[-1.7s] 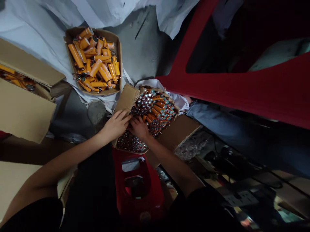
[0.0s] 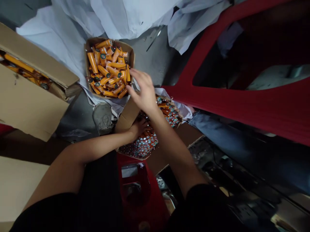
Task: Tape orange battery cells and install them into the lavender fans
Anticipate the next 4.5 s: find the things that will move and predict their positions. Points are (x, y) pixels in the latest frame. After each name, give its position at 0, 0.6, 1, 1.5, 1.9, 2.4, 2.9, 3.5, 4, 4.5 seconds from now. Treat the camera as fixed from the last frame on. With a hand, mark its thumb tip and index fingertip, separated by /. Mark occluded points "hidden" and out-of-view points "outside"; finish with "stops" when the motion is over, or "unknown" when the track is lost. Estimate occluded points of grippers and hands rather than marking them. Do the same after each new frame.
handful of orange batteries: hidden hidden (142, 131) (146, 131) (110, 59) (115, 59) (115, 57) stops
left hand: (144, 131)/(148, 128) (138, 133)/(140, 130) (137, 132)/(138, 131) (142, 133)/(145, 132) (121, 72)/(118, 58) (130, 81)/(128, 68) (158, 135)/(154, 120) (153, 128)/(156, 120) (155, 129)/(155, 119) (153, 125)/(153, 120)
right hand: (130, 86)/(127, 77) (159, 109)/(166, 105) (153, 112)/(156, 106) (157, 115)/(156, 113) (159, 114)/(156, 107) (159, 113)/(157, 112) (156, 130)/(156, 118) (157, 128)/(155, 116) (157, 124)/(155, 116) (155, 125)/(153, 118)

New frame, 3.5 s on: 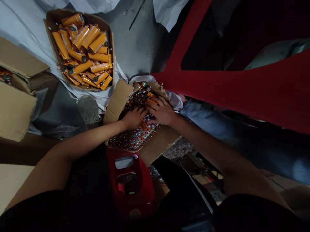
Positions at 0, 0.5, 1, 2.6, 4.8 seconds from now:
small cardboard box of orange batteries: (81, 51) (81, 51) (81, 51) (79, 59) hidden
handful of orange batteries: (152, 99) (152, 101) (151, 102) (68, 11) hidden
left hand: (142, 120)/(146, 112) (145, 122)/(144, 111) (142, 117)/(143, 113) (97, 91)/(87, 80) unknown
right hand: (147, 121)/(143, 108) (147, 117)/(144, 108) (144, 117)/(142, 110) (66, 19)/(67, 1) outside

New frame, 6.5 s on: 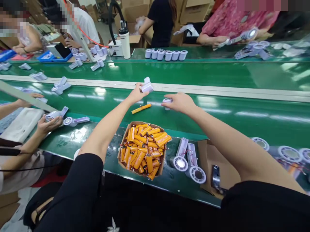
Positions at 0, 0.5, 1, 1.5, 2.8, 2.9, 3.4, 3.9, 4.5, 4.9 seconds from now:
white tape roll: (77, 155) (77, 155) (77, 155) (77, 155) (77, 155) (77, 155) (77, 155) (111, 157) (107, 170) (90, 175)
lavender handheld fan: (167, 102) (104, 125) (111, 122) stops
lavender handheld fan: (146, 86) (92, 125) (99, 125) (104, 120) stops
orange battery cell: (145, 107) (145, 107) (154, 110) hidden (97, 185) (99, 177) (123, 186) (130, 183) (124, 167) (126, 180)
left hand: (146, 94)/(142, 87) (87, 136)/(92, 126) (95, 140)/(96, 132) (89, 177)/(92, 171) (93, 190)/(93, 182) (106, 181)/(107, 170) (122, 177)/(127, 173) (109, 166)/(113, 162) (103, 181)/(106, 175) (86, 181)/(77, 172)
right hand: (162, 105)/(164, 98) (104, 135)/(103, 124) (156, 108)/(157, 104) unknown

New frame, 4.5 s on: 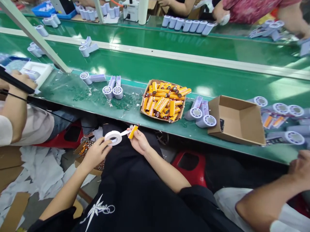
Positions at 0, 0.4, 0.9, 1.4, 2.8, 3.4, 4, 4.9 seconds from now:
white tape roll: (113, 138) (97, 133) (124, 128) (132, 132) (120, 106) (120, 106) (122, 106) (116, 87)
lavender handheld fan: (118, 89) (118, 89) (118, 89) (118, 89) (143, 75) (146, 70) (185, 57) (209, 64)
orange battery cell: (133, 132) (134, 140) (135, 123) (147, 112) (156, 57) hidden hidden (229, 60)
left hand: (109, 146)/(111, 143) (96, 138)/(86, 128) (120, 133)/(119, 126) (135, 132)/(132, 125) (145, 72)/(143, 74) (149, 66)/(145, 69) (118, 116)/(123, 111) (115, 106)/(122, 99)
right hand: (132, 132)/(130, 130) (136, 144)/(132, 140) (139, 134)/(133, 125) (163, 115)/(163, 110) (152, 70)/(152, 63) (149, 77)/(146, 76) (182, 72)/(182, 69) (171, 98)/(166, 94)

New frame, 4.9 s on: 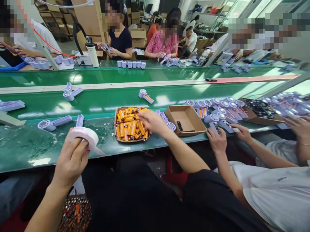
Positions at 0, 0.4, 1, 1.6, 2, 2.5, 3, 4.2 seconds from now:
white tape roll: (83, 137) (103, 140) (107, 130) (117, 119) (119, 113) (116, 123) (118, 127) (98, 143)
lavender handheld fan: (79, 122) (79, 122) (79, 122) (79, 122) (79, 122) (79, 122) (79, 122) (86, 120)
orange battery cell: hidden hidden hidden (127, 118) (131, 114) (135, 115) (130, 119) (163, 127)
left hand: (89, 149)/(94, 141) (103, 149)/(108, 141) (113, 137)/(110, 130) (124, 121)/(117, 118) (125, 119)/(122, 114) (114, 132)/(120, 125) (116, 135)/(122, 128) (88, 127)/(90, 122)
right hand: (139, 122)/(133, 120) (143, 114)/(139, 114) (133, 111)/(126, 108) (123, 124)/(120, 113) (130, 117)/(125, 111) (133, 123)/(131, 112) (125, 126)/(125, 116) (162, 128)/(159, 120)

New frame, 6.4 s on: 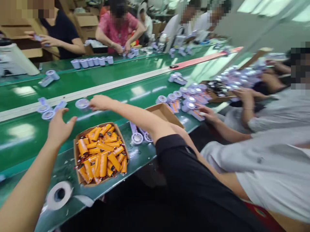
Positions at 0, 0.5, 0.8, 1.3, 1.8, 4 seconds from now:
white tape roll: (59, 195) (57, 197) (61, 186) (63, 181) (77, 175) (63, 195)
lavender handheld fan: (88, 121) (111, 103) stops
orange battery cell: hidden hidden hidden (102, 145) (85, 170) (96, 111)
left hand: (74, 120)/(69, 115) (52, 211)/(55, 203) (60, 200)/(55, 200) (51, 203)/(64, 193) (62, 196)/(79, 184) unknown

